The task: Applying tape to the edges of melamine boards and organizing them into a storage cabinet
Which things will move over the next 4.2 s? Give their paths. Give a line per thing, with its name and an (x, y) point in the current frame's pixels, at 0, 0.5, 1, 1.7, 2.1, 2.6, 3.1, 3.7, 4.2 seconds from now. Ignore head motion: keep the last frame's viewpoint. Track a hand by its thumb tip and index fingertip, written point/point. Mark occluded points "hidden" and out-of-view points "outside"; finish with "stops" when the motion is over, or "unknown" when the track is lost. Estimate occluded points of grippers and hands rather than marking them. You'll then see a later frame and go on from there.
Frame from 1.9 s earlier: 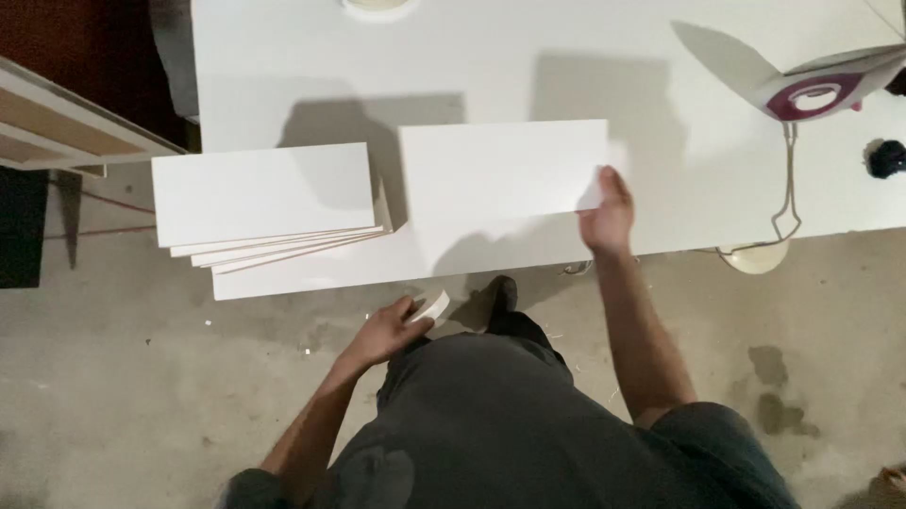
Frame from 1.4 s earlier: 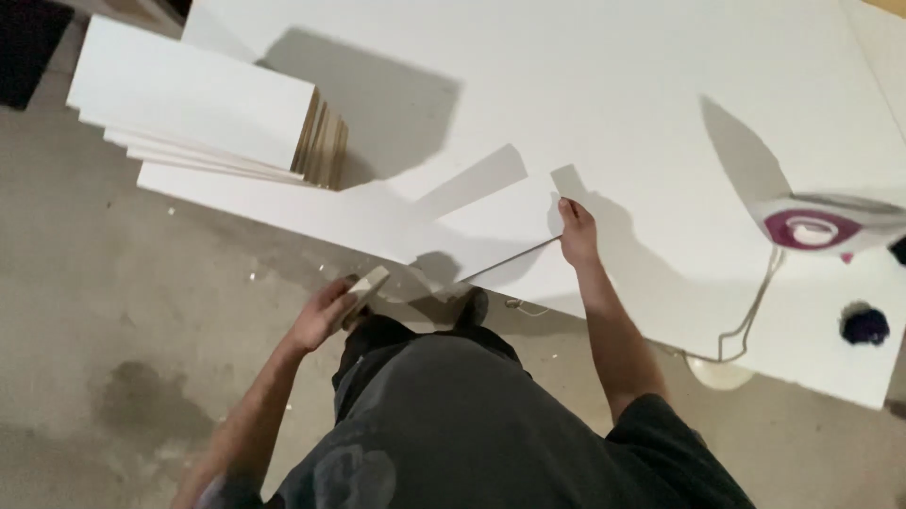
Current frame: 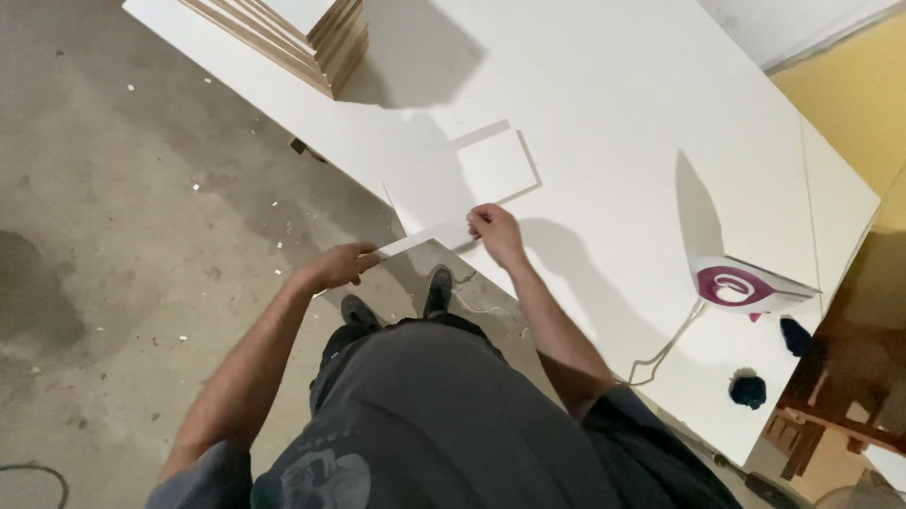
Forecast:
roll of edge banding tape: (348, 270) hidden hidden (316, 230) (394, 203) (376, 202) (324, 215) (387, 248) hidden
curled edge banding strip: hidden hidden hidden hidden hidden hidden (519, 70) outside outside
left hand: (382, 257)/(375, 250) (390, 226)/(383, 231) (391, 237)/(386, 241) (368, 223)/(361, 230) (402, 225)/(399, 227) (391, 222)/(387, 224) (338, 215)/(337, 223) (419, 235)/(414, 234) (402, 233)/(389, 231)
right hand: (470, 217)/(470, 215) (526, 167)/(527, 166) (530, 168)/(531, 167) (485, 270)/(489, 269) (579, 133)/(581, 132) (574, 108)/(579, 110) (561, 71)/(566, 68) (417, 231)/(422, 228) (530, 166)/(528, 171)

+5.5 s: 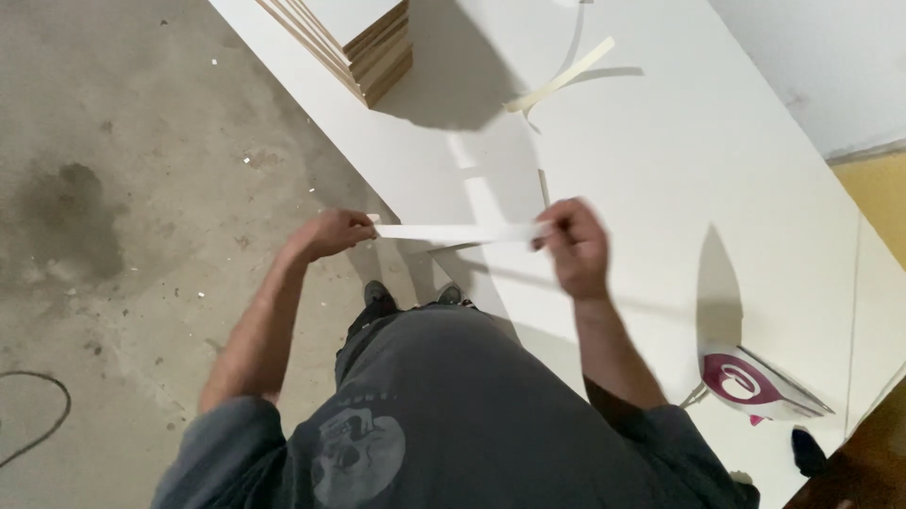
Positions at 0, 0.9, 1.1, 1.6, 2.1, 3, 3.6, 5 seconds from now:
roll of edge banding tape: (361, 225) (400, 244) hidden hidden hidden (312, 235) (379, 241) (357, 243)
curled edge banding strip: hidden hidden hidden hidden hidden hidden (448, 82) (466, 15)
left hand: (369, 233)/(372, 236) (423, 258)/(426, 241) (434, 256)/(431, 248) (393, 234)/(386, 232) (389, 233)/(384, 233) (375, 226)/(371, 225) (395, 240)/(400, 226) (392, 234)/(389, 238)
right hand: (548, 223)/(542, 221) (433, 239)/(429, 227) (432, 244)/(434, 242) (547, 202)/(548, 203) (546, 203)/(546, 204) (432, 303)/(436, 296) (493, 199)/(503, 181) (543, 203)/(542, 206)

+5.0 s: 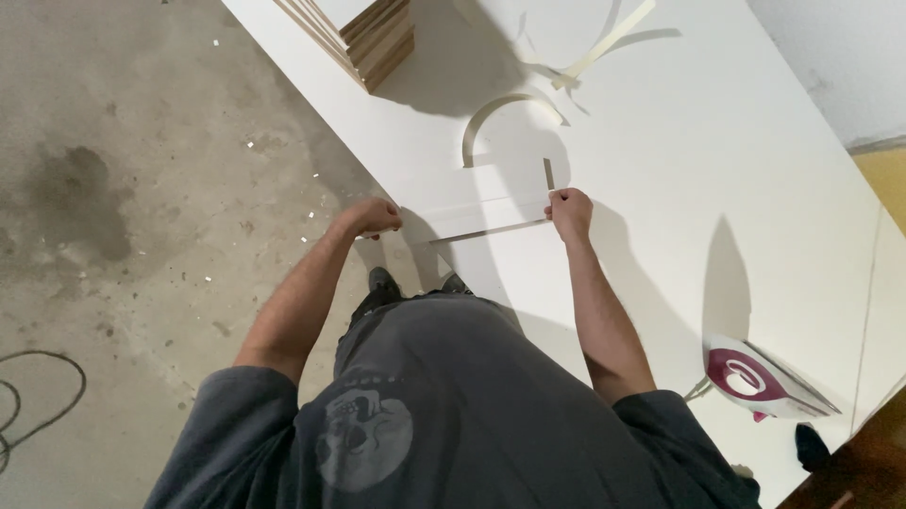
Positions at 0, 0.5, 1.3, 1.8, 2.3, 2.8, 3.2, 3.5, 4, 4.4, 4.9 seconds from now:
roll of edge banding tape: (364, 233) (325, 226) (366, 221) (376, 237) (371, 253) (359, 237) (356, 234) (329, 234) (353, 207) (362, 220) (396, 247)
curled edge banding strip: hidden hidden (479, 175) (508, 33) stops
curled edge banding strip: hidden hidden hidden hidden hidden hidden hidden hidden (463, 200) (500, 62) (506, 17)
left hand: (399, 225)/(396, 229) (386, 217)/(382, 223) (376, 220)/(379, 223) (392, 242)/(400, 223) (413, 235)/(412, 225) (393, 222)/(390, 225) (392, 223)/(388, 225) (391, 219)/(387, 223) (376, 212)/(369, 212) (368, 229)/(377, 216) (422, 242)/(424, 232)
right hand: (553, 195)/(552, 198) (533, 198)/(532, 201) (604, 114)/(604, 123) (465, 201)/(467, 184) (492, 205)/(498, 202) (550, 188)/(548, 193) (549, 190)/(548, 193) (551, 187)/(551, 188) (557, 183)/(555, 189) (533, 160)/(555, 136) (440, 234)/(442, 233)

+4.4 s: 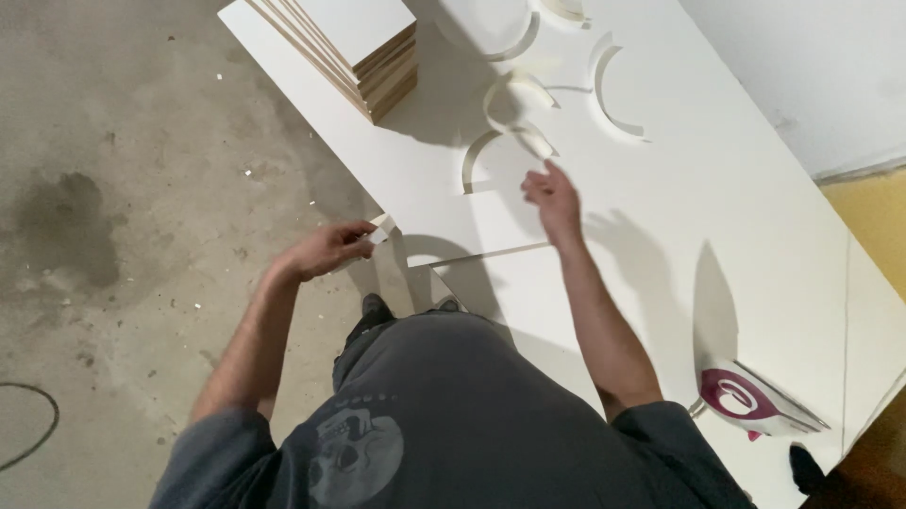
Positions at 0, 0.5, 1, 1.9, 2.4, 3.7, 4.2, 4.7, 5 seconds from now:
roll of edge banding tape: (365, 239) (397, 266) (361, 255) (321, 253) (361, 241) (360, 252) (357, 251) (310, 240) (338, 236)
curled edge banding strip: (495, 96) (499, 56) stops
curled edge banding strip: hidden hidden hidden hidden (510, 181) (517, 88) stops
curled edge banding strip: hidden hidden hidden hidden hidden hidden hidden (415, 266) (527, 134)
left hand: (372, 248)/(379, 235) (422, 261)/(424, 252) (392, 243)/(390, 242) (387, 238)/(377, 237) (359, 241)/(363, 240) (394, 240)/(390, 241) (389, 240)/(387, 242) (375, 229)/(370, 232) (345, 226)/(350, 227)
right hand: (526, 185)/(546, 164) (439, 254)/(441, 253) (542, 218)/(542, 221) (425, 291)/(427, 286) (598, 169)/(601, 174) (539, 212)/(539, 215) (537, 213)/(538, 216) (455, 267)/(456, 263) (614, 158)/(616, 158)

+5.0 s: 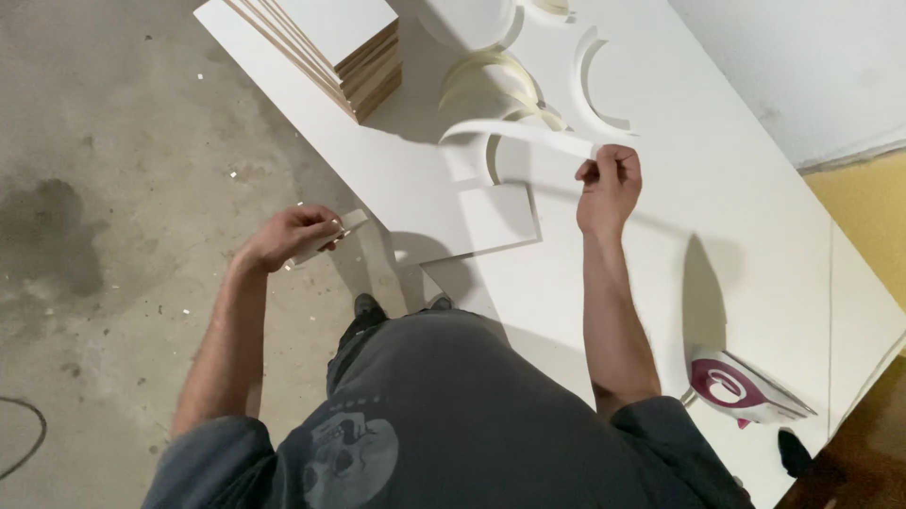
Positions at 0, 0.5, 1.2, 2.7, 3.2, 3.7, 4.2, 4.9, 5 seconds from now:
roll of edge banding tape: (328, 238) (393, 262) (352, 251) (345, 227) (393, 253) (383, 263) (353, 256) (326, 253) (309, 258)
curled edge banding strip: (515, 130) (493, 69) (493, 69) (493, 69) (493, 69) hidden hidden hidden hidden
curled edge banding strip: hidden hidden hidden (519, 137) (502, 74) stops
left hand: (335, 227)/(340, 228) (414, 260)/(415, 250) (379, 238)/(377, 238) (342, 219)/(344, 218) (412, 253)/(414, 240) (410, 252)/(408, 244) (383, 243)/(379, 243) (377, 240)/(375, 240) (373, 238)/(367, 238)
right hand: (603, 152)/(604, 152) (422, 254)/(422, 249) (529, 211)/(528, 215) (609, 139)/(608, 154) (417, 251)/(419, 239) (467, 226)/(467, 226) (531, 212)/(530, 216) (532, 207)/(532, 211) (523, 206)/(521, 209)

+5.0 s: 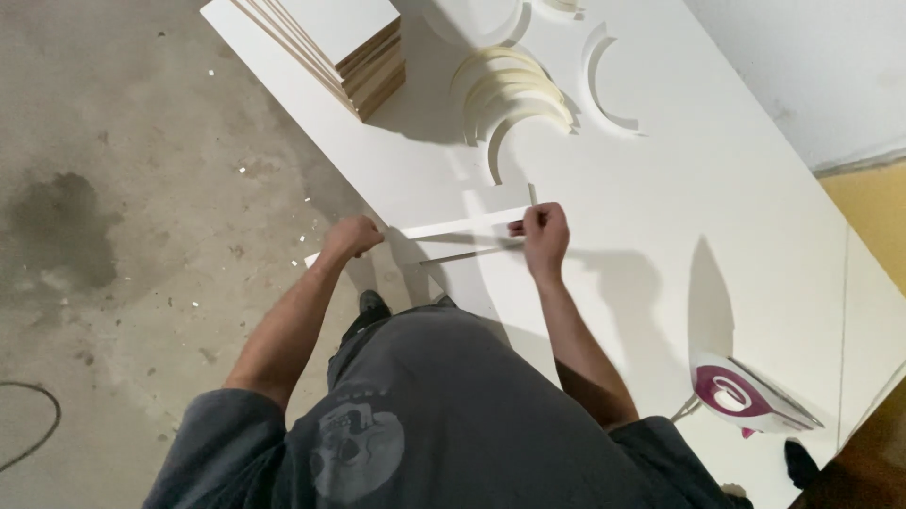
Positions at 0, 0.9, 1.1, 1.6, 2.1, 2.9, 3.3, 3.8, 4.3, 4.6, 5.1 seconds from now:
roll of edge banding tape: (319, 257) (372, 244) (397, 236) (358, 264) (359, 254) (341, 234) (330, 239) (399, 251) (351, 253) (355, 250) (324, 248)
curled edge banding strip: (456, 225) (525, 95) (525, 95) (525, 95) (525, 95) (525, 95) hidden hidden hidden hidden hidden
curled edge banding strip: hidden hidden hidden hidden hidden (427, 229) (497, 84) (508, 76) stops
left hand: (382, 239)/(375, 238) (382, 249)/(393, 227) (417, 253)/(434, 229) (389, 248)/(386, 244) (384, 241)/(384, 242) (371, 226)/(369, 231) (341, 234)/(348, 220) (419, 251)/(417, 232) (381, 241)/(380, 237) stops
right hand: (531, 210)/(530, 213) (461, 215)/(464, 195) (423, 248)/(426, 240) (528, 212)/(532, 215) (532, 211)/(534, 214) (479, 226)/(480, 233) (522, 171)/(531, 153) (431, 240)/(434, 240) (534, 211)/(531, 216) stops

